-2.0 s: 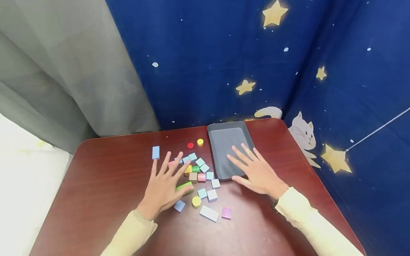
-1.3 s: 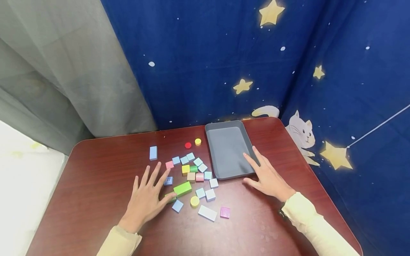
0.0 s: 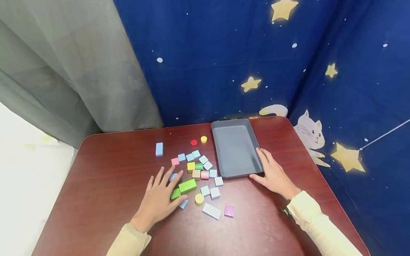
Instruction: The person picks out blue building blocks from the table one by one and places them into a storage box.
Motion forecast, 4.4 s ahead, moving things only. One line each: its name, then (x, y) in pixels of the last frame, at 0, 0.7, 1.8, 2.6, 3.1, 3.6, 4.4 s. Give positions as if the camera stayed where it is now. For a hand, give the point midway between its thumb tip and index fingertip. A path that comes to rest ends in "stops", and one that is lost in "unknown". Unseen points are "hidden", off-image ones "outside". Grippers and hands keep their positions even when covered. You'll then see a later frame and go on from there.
light blue cube block: (215, 193) (215, 193) (217, 190) (222, 168) (230, 163) hidden hidden
left hand: (180, 185) (205, 192) (218, 196) (223, 176) (230, 169) stops

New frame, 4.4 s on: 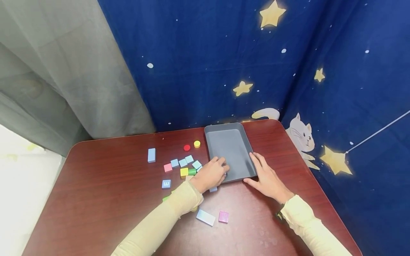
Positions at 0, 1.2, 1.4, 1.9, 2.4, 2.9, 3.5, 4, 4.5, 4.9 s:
long light blue block: (206, 218) (206, 218) (209, 219) (209, 219) (208, 218) (205, 221) (200, 208) (203, 181) (214, 163) (222, 163)
left hand: (223, 173) (210, 221) (209, 224) (210, 224) (210, 224) (207, 229) (202, 215) (205, 189) (216, 171) (220, 164)

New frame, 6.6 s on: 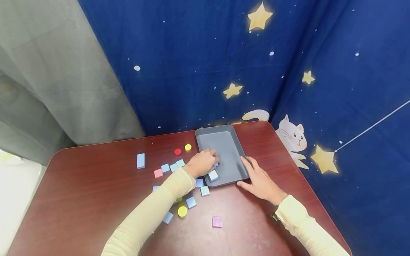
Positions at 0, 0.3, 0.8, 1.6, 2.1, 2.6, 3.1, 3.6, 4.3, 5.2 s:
left hand: (214, 165) (213, 165) (208, 164) (168, 165) (153, 163) (147, 160) (146, 160) (145, 161) (150, 160) (186, 152)

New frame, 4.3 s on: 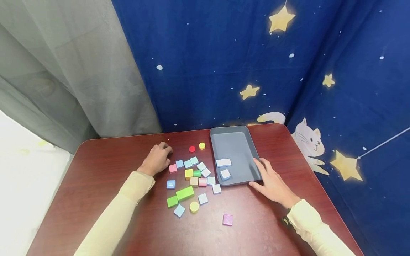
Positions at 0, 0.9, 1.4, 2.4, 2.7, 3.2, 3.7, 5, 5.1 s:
left hand: (166, 155) (201, 150) (223, 156) (240, 173) (237, 170) (211, 158) (188, 157) (180, 162) (181, 161)

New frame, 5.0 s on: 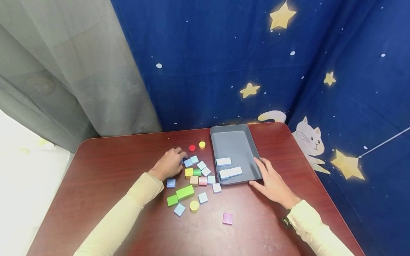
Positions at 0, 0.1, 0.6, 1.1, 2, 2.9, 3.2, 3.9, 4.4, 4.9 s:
light blue cube block: hidden hidden hidden (206, 156) hidden hidden (223, 166) stops
left hand: (181, 161) (181, 160) (186, 157) (204, 155) (225, 169) (225, 168) (224, 166) (216, 160) (193, 160) (186, 162)

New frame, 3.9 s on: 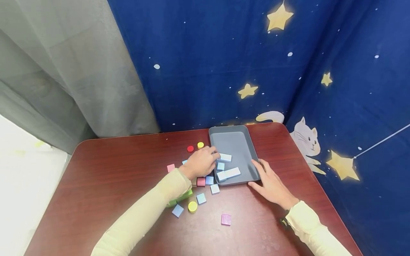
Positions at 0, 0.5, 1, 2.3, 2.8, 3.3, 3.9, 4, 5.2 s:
light blue cube block: (184, 162) (184, 162) (184, 162) (188, 160) (201, 158) (216, 158) hidden hidden hidden
left hand: (214, 161) (192, 160) (184, 163) (187, 161) (199, 158) (215, 158) (230, 165) stops

